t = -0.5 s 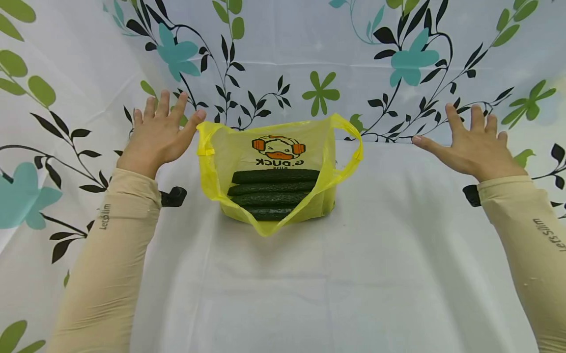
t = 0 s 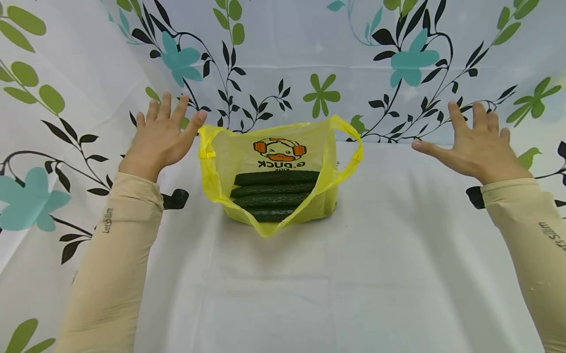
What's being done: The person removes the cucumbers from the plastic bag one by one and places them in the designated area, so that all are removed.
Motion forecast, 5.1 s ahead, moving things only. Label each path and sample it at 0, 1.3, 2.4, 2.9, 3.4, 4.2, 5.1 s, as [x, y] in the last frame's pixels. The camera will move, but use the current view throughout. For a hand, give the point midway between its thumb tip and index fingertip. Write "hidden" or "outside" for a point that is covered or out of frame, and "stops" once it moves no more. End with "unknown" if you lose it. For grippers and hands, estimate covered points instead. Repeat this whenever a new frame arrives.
yellow plastic bag: [275, 176] [274, 178] [279, 178] [282, 179] [280, 180] [279, 186] [276, 186]
dark green cucumber: [272, 215] [272, 215] [272, 215] [272, 215] [267, 209] [269, 215] [269, 202]
left hand: [188, 104] [207, 153] [219, 180] [216, 181] [217, 183] [223, 192] [211, 189]
right hand: [431, 125] [306, 117] [257, 179] [263, 203] [268, 208] [269, 213] [270, 206]

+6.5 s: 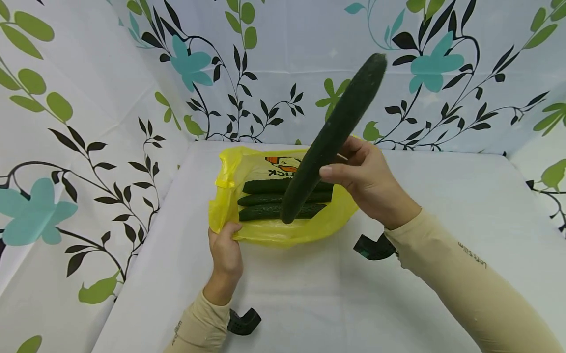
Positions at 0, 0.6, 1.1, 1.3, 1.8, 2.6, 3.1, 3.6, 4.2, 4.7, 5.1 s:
dark green cucumber: [333, 139] [453, 106] [498, 110] [498, 115] [453, 155] [438, 191] stops
right hand: [316, 157] [443, 110] [467, 119] [463, 132] [445, 160] [421, 192] [421, 195] [422, 195] [418, 179] [394, 140] [339, 144]

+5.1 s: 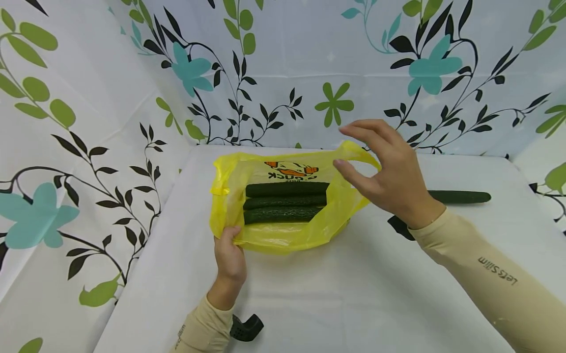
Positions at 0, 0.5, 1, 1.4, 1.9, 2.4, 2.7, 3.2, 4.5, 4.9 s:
dark green cucumber: [283, 215] [283, 215] [283, 215] [283, 215] [283, 215] [282, 214] [282, 215] [282, 214] [279, 188] [297, 164]
right hand: [335, 147] [272, 165] [260, 187] [265, 196] [272, 208] [274, 215] [277, 217] [277, 215] [288, 192] [300, 172]

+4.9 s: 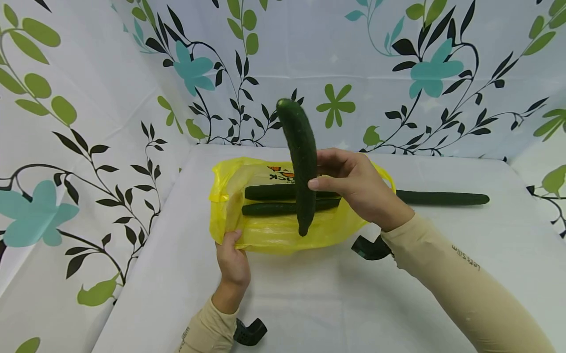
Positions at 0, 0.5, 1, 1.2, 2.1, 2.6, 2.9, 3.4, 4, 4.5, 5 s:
dark green cucumber: [302, 164] [356, 110] [426, 91] [464, 94] [450, 161] [432, 193] [431, 199] [435, 209] stops
right hand: [303, 172] [340, 131] [415, 99] [455, 94] [453, 165] [437, 193] [430, 202] [428, 211] [425, 214] stops

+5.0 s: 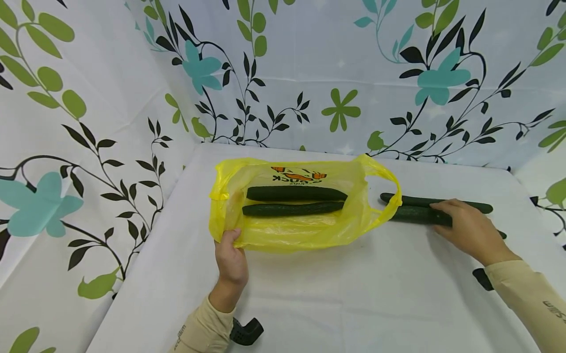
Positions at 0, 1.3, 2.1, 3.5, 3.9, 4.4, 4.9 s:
right hand: [425, 217] [318, 164] [277, 190] [285, 212] [287, 212] [294, 208] [300, 208]

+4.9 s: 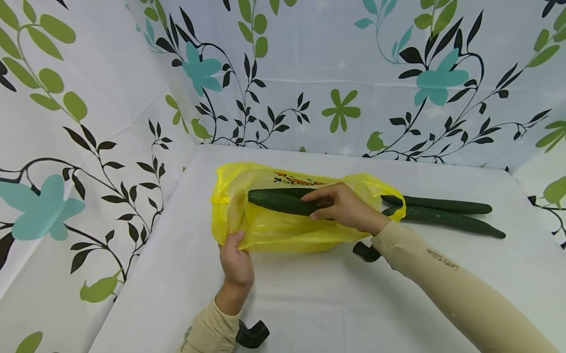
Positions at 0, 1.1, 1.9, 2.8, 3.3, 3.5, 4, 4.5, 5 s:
dark green cucumber: [301, 205] [445, 107] [493, 127] [455, 198] [441, 220] [443, 226] [447, 231] stops
right hand: [302, 209] [392, 141] [475, 128] [453, 202] [440, 224] [440, 229] [437, 233] [436, 235] [432, 232]

